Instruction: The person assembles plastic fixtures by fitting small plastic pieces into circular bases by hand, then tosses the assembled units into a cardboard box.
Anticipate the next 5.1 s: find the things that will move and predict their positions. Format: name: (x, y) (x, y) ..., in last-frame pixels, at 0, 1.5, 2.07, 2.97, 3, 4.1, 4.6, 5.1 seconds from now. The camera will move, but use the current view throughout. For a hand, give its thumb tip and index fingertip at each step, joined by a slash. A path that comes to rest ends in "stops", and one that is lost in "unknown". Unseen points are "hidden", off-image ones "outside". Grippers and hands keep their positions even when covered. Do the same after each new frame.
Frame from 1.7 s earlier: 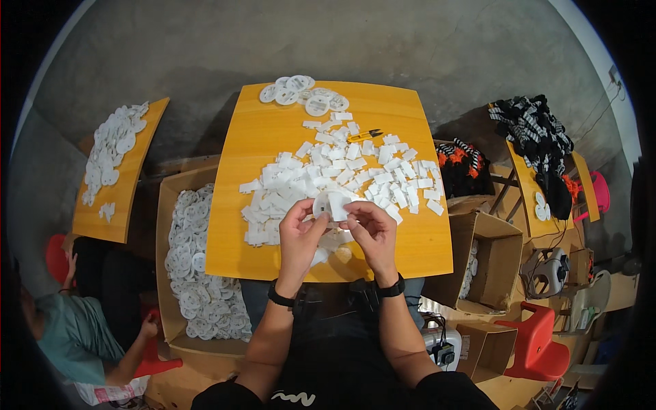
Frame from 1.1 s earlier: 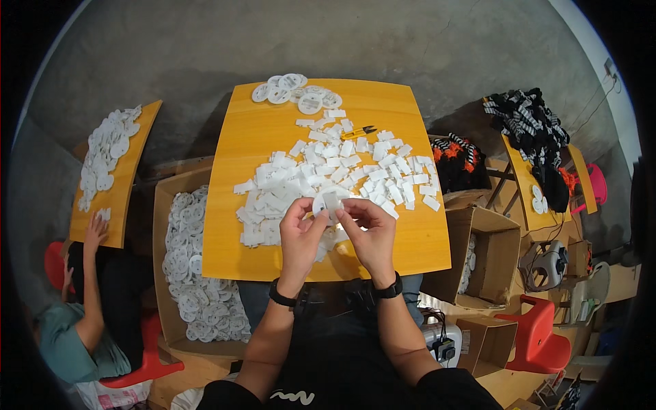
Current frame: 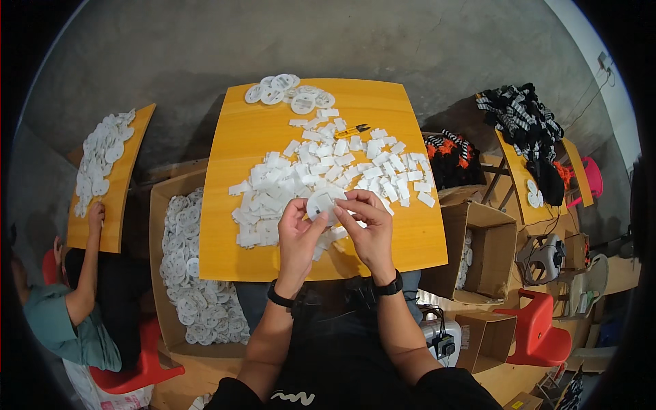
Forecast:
round white plastic base: (327, 205) (339, 176) (343, 168) (351, 172) (352, 173) (354, 163) (346, 159) (345, 169)
small white rectangular plastic cover: (326, 203) (338, 173) (343, 166) hidden hidden hidden hidden hidden
left hand: (325, 212)/(318, 204) (333, 178)/(328, 169) (337, 170)/(331, 163) (347, 178)/(344, 170) (347, 179)/(343, 170) (346, 178)/(351, 166) (343, 172)/(344, 152) (341, 180)/(345, 166)
right hand: (338, 212)/(338, 199) (348, 184)/(350, 172) (353, 179)/(359, 162) (359, 184)/(364, 176) (360, 185)/(364, 177) (356, 174)/(370, 159) (355, 174)/(366, 158) (361, 180)/(360, 170)

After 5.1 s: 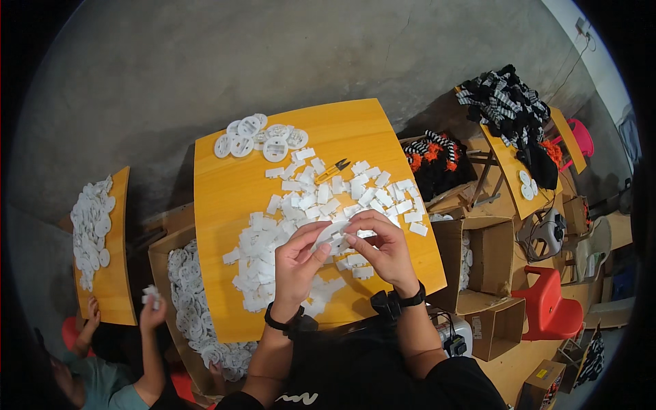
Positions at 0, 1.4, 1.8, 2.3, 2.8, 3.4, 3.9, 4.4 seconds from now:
round white plastic base: (331, 233) (336, 243) (329, 245) (330, 250) (336, 242) (334, 247) (339, 253) (442, 235)
small white rectangular plastic cover: hidden (336, 240) (333, 244) (330, 248) (336, 240) (336, 245) (343, 252) (446, 235)
left hand: (329, 246)/(331, 228) (326, 243)/(330, 236) (330, 244)/(328, 237) (327, 247)/(328, 241) (333, 250)/(323, 227) (327, 253)/(321, 227) (335, 261)/(333, 231) (308, 258)/(313, 253)
right hand: (349, 241)/(347, 231) (349, 245)/(350, 229) (342, 252)/(340, 240) (342, 252)/(342, 243) (348, 244)/(350, 233) (347, 247)/(342, 242) (354, 251)/(353, 253) (455, 236)/(454, 237)

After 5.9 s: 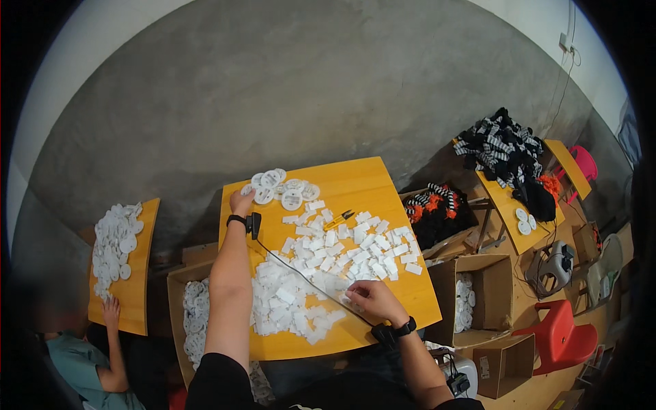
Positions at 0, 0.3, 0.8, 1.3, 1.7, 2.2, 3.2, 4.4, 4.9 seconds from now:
round white plastic base: (248, 191) (235, 196) (257, 284) (271, 284) (283, 283) (295, 284) (296, 287) stops
small white rectangular plastic cover: hidden hidden hidden hidden (329, 261) (308, 280) (305, 284) stops
left hand: (253, 191)/(243, 190) (235, 195)/(234, 195) (243, 282)/(247, 267) (266, 285)/(267, 279) (281, 286)/(279, 280) (294, 287)/(294, 287) (300, 293)/(295, 292) (306, 295)/(297, 289) (308, 296)/(292, 279)
right hand: (350, 295)/(351, 295) (341, 296)/(342, 295) (326, 268)/(327, 258) (314, 265)/(310, 258) (327, 268)/(326, 260) (317, 289)/(317, 278) (315, 293)/(318, 288) (316, 294)/(316, 281) (316, 297)/(315, 277)

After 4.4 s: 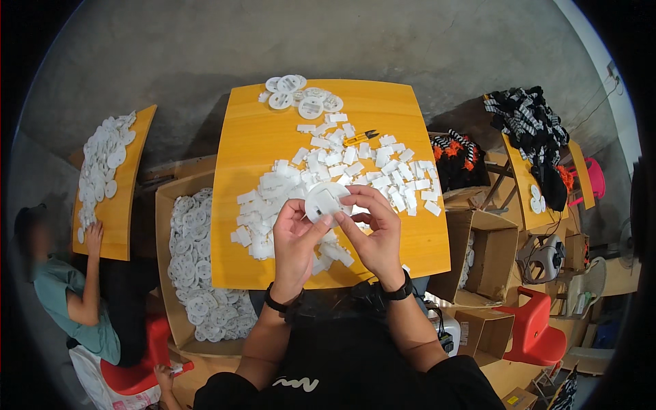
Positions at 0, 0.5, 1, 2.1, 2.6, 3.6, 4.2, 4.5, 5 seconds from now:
round white plastic base: (328, 204) (326, 206) (326, 218) (331, 217) (332, 215) (340, 215) (485, 217) hidden hidden
small white rectangular plastic cover: (327, 202) (325, 203) (326, 214) (331, 214) (332, 212) hidden (486, 215) hidden hidden
left hand: (327, 215)/(316, 207) (330, 216)/(312, 193) (326, 213)/(325, 202) (328, 213)/(328, 202) (328, 217)/(327, 198) (334, 219)/(333, 208) (276, 201)/(286, 202) (280, 203)/(289, 204) (284, 209)/(294, 212)
right hand: (339, 215)/(343, 200) (338, 219)/(342, 194) (340, 220)/(343, 201) (343, 219)/(343, 205) (341, 223)/(344, 204) (352, 221)/(356, 214) (490, 225)/(493, 222) (484, 247)/(488, 242) (394, 297)/(393, 297)

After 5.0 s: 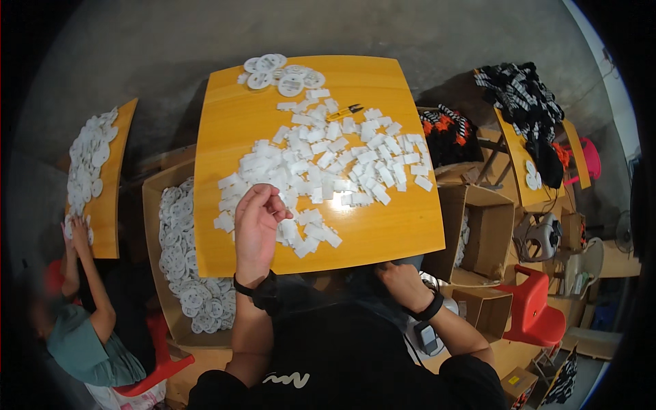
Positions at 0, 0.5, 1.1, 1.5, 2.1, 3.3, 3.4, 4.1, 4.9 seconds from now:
round white plastic base: (259, 80) (259, 80) (259, 80) (255, 82) (274, 103) (300, 185) (301, 185) (309, 189) (319, 193)
small white rectangular plastic cover: (362, 199) (362, 199) (347, 209) (349, 212) (359, 201) (351, 200) (350, 199) (357, 198) (360, 195)
left hand: (261, 190)/(272, 192) (261, 190)/(269, 190) (238, 103)/(241, 102) (251, 85)/(248, 93) (257, 111)/(262, 108) (290, 190)/(297, 175) (290, 189)/(298, 175) (317, 205)/(301, 164) (317, 198)/(306, 168)
right hand: (387, 277)/(385, 277) (396, 273)/(386, 265) (347, 215)/(345, 204) (348, 219)/(348, 209) (363, 206)/(362, 201) (357, 210)/(355, 198) (356, 209)/(355, 197) (354, 206)/(359, 194) (371, 205)/(366, 191)

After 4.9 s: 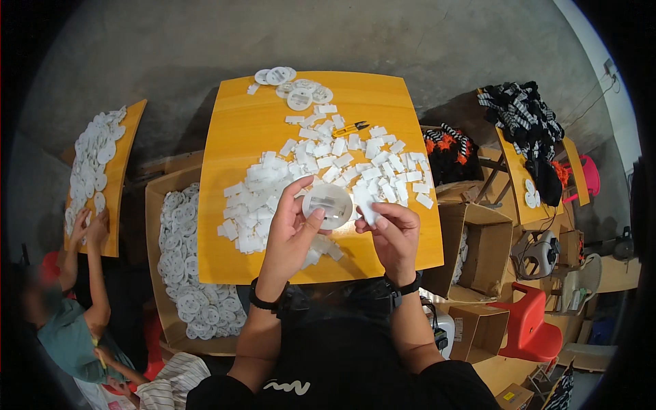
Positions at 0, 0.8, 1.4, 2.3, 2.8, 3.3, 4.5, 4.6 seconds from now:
round white plastic base: (327, 206) (331, 202) (339, 203) (342, 201) (345, 203) (347, 205) (343, 205) (340, 208)
small white rectangular plastic cover: (366, 210) (351, 204) (342, 204) (341, 202) (344, 203) (345, 205) (342, 203) (340, 205)
left hand: (324, 211)/(315, 181) (326, 215)/(316, 186) (327, 212)/(323, 192) (332, 214)/(327, 192) (334, 217)/(329, 195) (335, 218)/(331, 196) (337, 214)/(329, 193) (332, 213)/(324, 196)
right hand: (376, 220)/(372, 206) (351, 223)/(363, 206) (349, 216)/(354, 202) (350, 214)/(354, 202) (357, 211)/(361, 202) (361, 211)/(362, 205) (350, 216)/(365, 185) (347, 219)/(363, 186)

